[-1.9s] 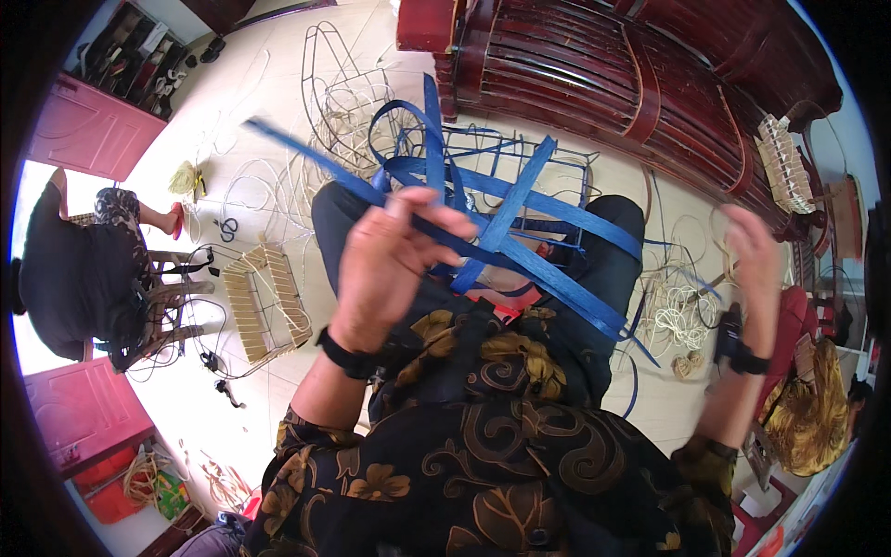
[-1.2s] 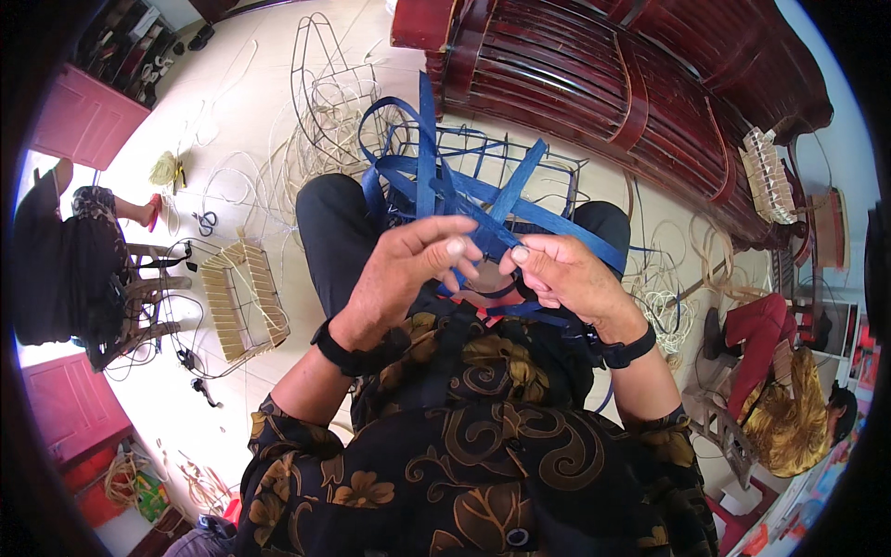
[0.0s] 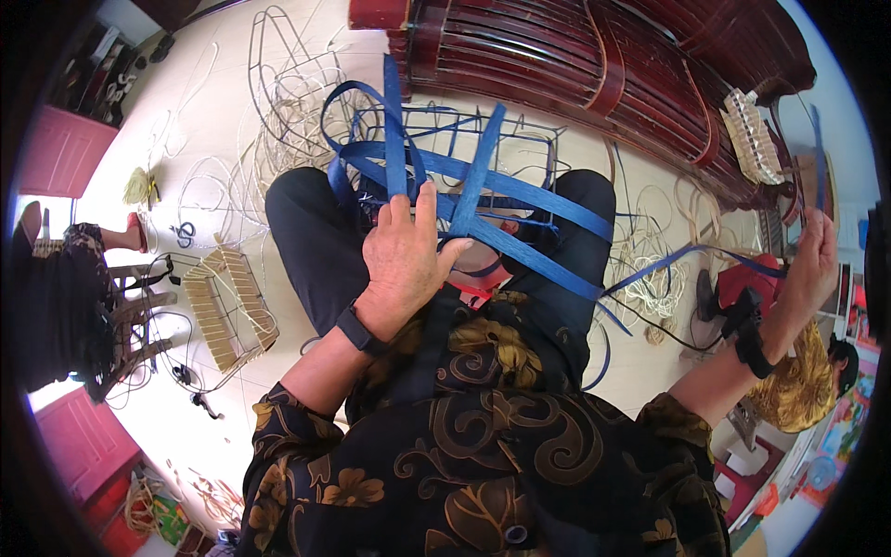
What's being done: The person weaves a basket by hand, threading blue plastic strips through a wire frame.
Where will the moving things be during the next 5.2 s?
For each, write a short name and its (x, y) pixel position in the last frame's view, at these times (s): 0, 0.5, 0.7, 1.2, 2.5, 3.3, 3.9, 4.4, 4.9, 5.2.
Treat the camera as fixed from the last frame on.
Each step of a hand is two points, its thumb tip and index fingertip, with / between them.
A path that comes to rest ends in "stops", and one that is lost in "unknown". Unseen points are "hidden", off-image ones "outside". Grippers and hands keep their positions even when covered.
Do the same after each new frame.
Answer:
blue plastic strips: (480, 223) (468, 217) (484, 217) (567, 237) (580, 288) (571, 259) (546, 260) (534, 260) stops
left hand: (455, 243)/(430, 188) (421, 251)/(423, 203) (467, 324)/(498, 294) (496, 316)/(521, 307) (454, 204)/(456, 174) (514, 318)/(534, 298) (403, 249)/(406, 235) (408, 233)/(414, 214) stops
right hand: (806, 210)/(799, 206) (528, 265)/(555, 206) (555, 257)/(559, 218) (669, 272)/(673, 250) (621, 325)/(633, 307) (689, 257)/(700, 243) (576, 203)/(580, 197) (558, 199)/(558, 190) (551, 198)/(555, 195) (547, 198)/(556, 201)

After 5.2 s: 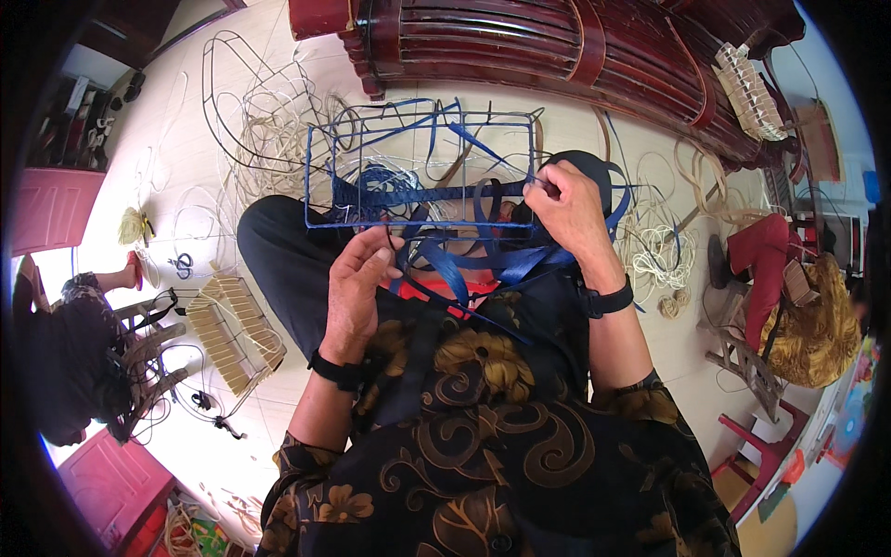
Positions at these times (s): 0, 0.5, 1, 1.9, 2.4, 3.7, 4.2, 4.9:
blue plastic strips: (518, 258) (529, 267) (504, 184) (406, 256) (396, 213) (351, 215) (344, 218) (331, 221)
left hand: (384, 251)/(389, 230) (405, 267)/(410, 246) (398, 262)/(401, 243) (376, 246)/(379, 266) (313, 228)/(312, 210) (318, 220)/(325, 207) (308, 219)/(314, 210) (314, 225)/(315, 215)
right hand: (529, 190)/(541, 191) (544, 200)/(554, 200) (534, 196)/(535, 200) (436, 256)/(441, 254) (432, 214)/(443, 219) (371, 208)/(382, 207) (368, 213)/(377, 211) (346, 225)/(354, 219)

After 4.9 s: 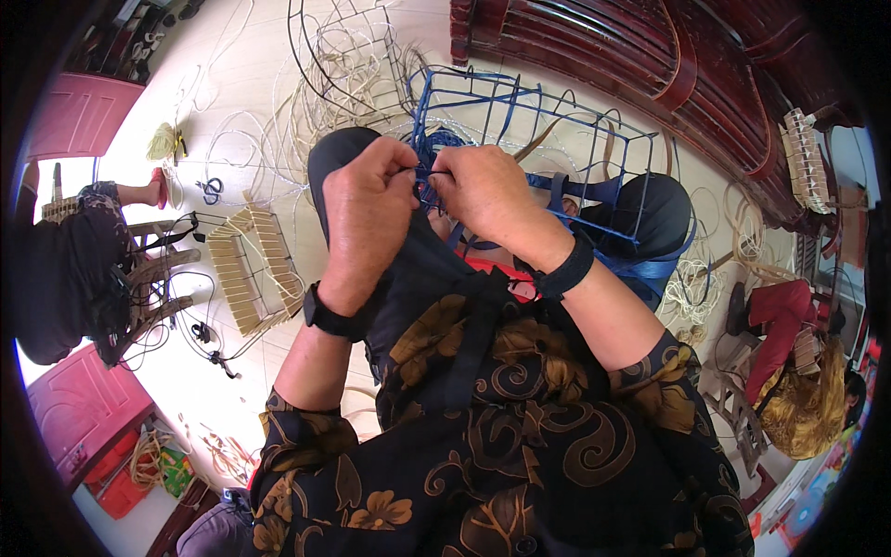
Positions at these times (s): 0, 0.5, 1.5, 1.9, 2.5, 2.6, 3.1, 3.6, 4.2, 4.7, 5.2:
blue plastic strips: (423, 174) (577, 251) (440, 173) (441, 173) (444, 173) (444, 173) (445, 174) (441, 177) (429, 174) stops
left hand: (406, 173)/(410, 163) (429, 170)/(441, 161) (408, 164)/(415, 174) (410, 166)/(416, 178) (409, 166)/(416, 178) (410, 166)/(417, 177) (410, 167)/(419, 174) (409, 168)/(420, 174) (395, 165)/(411, 169) stops
right hand: (436, 183)/(444, 179) (429, 183)/(430, 176) (452, 173)/(460, 175) (468, 178)/(474, 171) (479, 179)/(476, 169) (479, 181)/(477, 170) (478, 180)/(478, 173) (475, 175)/(478, 171) (462, 177)/(467, 176) stops

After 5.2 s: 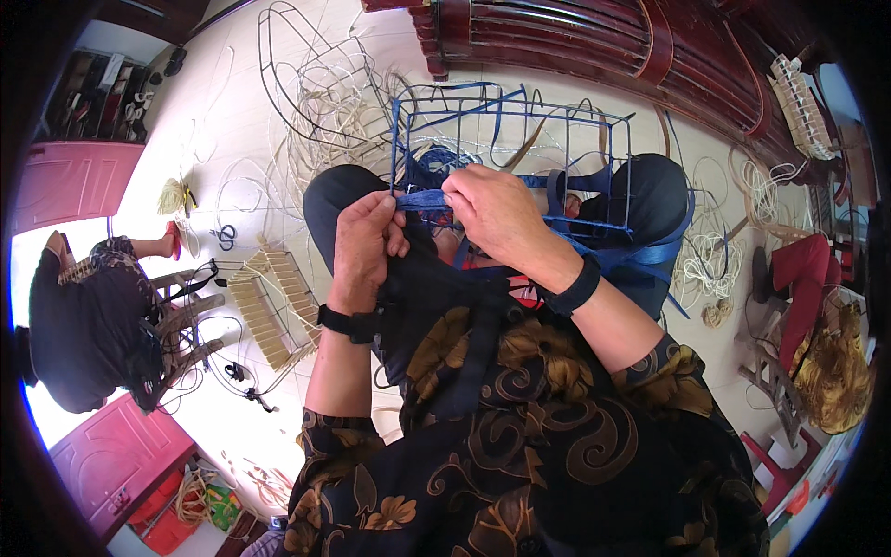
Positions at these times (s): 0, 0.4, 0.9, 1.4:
blue plastic strips: (420, 201) (422, 201) (422, 200) (468, 185)
left hand: (388, 196)/(402, 196) (389, 196)/(403, 196) (389, 196)/(403, 196) (370, 196)/(373, 186)
right hand: (450, 195)/(455, 194) (450, 197)/(453, 194) (450, 195)/(454, 194) (514, 183)/(520, 190)

